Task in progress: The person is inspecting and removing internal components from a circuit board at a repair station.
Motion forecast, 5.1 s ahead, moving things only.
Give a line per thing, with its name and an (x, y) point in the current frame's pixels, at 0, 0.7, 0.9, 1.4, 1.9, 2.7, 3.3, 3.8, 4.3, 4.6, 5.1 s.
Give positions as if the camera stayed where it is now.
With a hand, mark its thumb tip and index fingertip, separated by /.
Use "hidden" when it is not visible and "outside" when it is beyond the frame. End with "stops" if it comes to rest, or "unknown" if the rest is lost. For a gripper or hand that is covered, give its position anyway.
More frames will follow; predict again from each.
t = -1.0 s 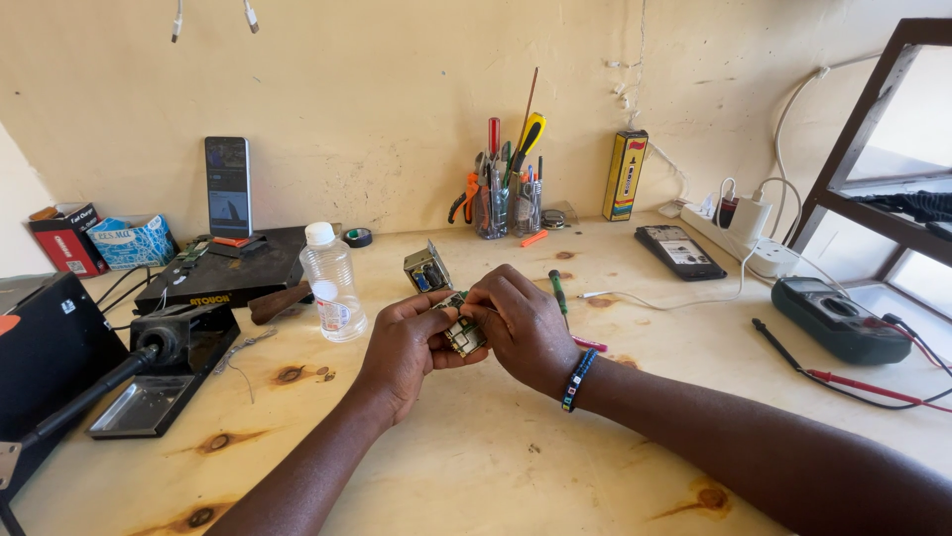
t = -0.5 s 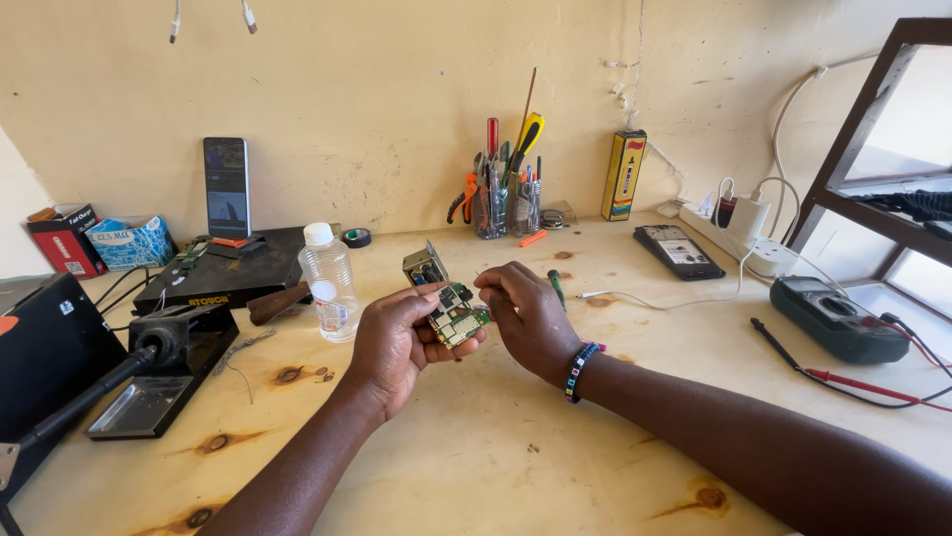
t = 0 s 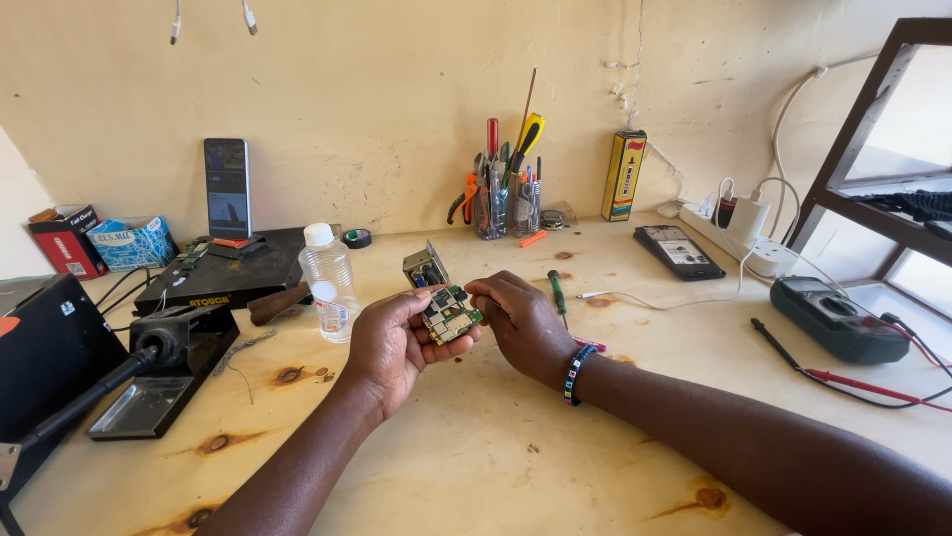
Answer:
green phone circuit board: (449, 316) (444, 314) (445, 317) (449, 325) (458, 338) (458, 339) (459, 340) (459, 340) (458, 338) (460, 336) (447, 328)
thin metal pin: hidden hidden hidden (479, 285) (465, 306) (463, 309) (461, 310) (460, 309) (460, 308) (466, 302) (475, 292)
left hand: (431, 295)/(454, 290) (426, 296)/(452, 291) (428, 294)/(452, 291) (455, 321)/(453, 295) (466, 338)/(466, 307) (465, 338)/(466, 311) (467, 338)/(469, 311) (467, 338)/(469, 309) (465, 337)/(467, 309) (466, 336)/(468, 308) (445, 296)/(454, 294)

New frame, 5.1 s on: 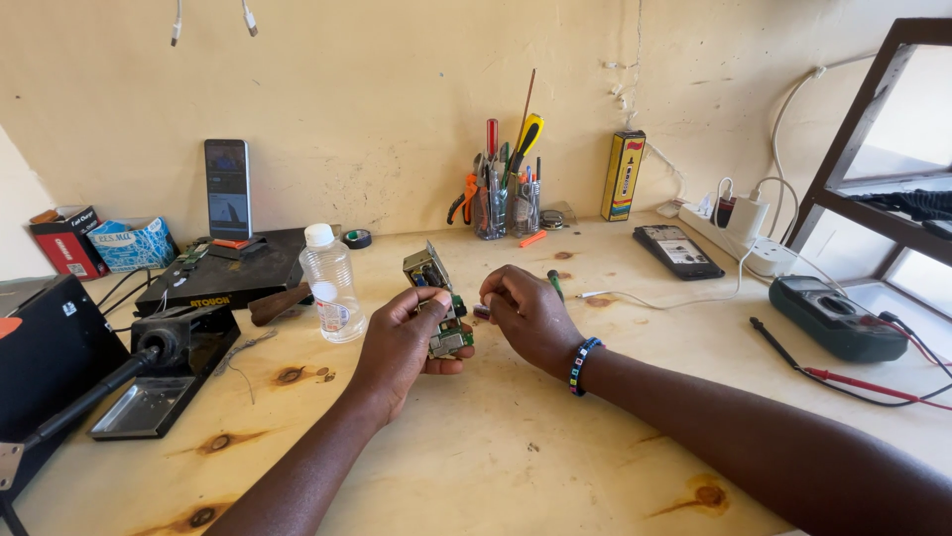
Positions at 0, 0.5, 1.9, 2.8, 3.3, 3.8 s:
thin metal pin: (475, 291) (483, 283) hidden (457, 318) (455, 313) hidden
left hand: (446, 296)/(455, 294) (409, 268)/(452, 287) (412, 269)/(452, 278) (455, 320)/(464, 303) (447, 316)/(463, 297) (446, 322)/(470, 312)
right hand: (495, 295)/(485, 292) (488, 309)/(483, 303) (487, 312)/(486, 307) (462, 323)/(459, 323) (466, 312)/(462, 313) (469, 312)/(460, 301)

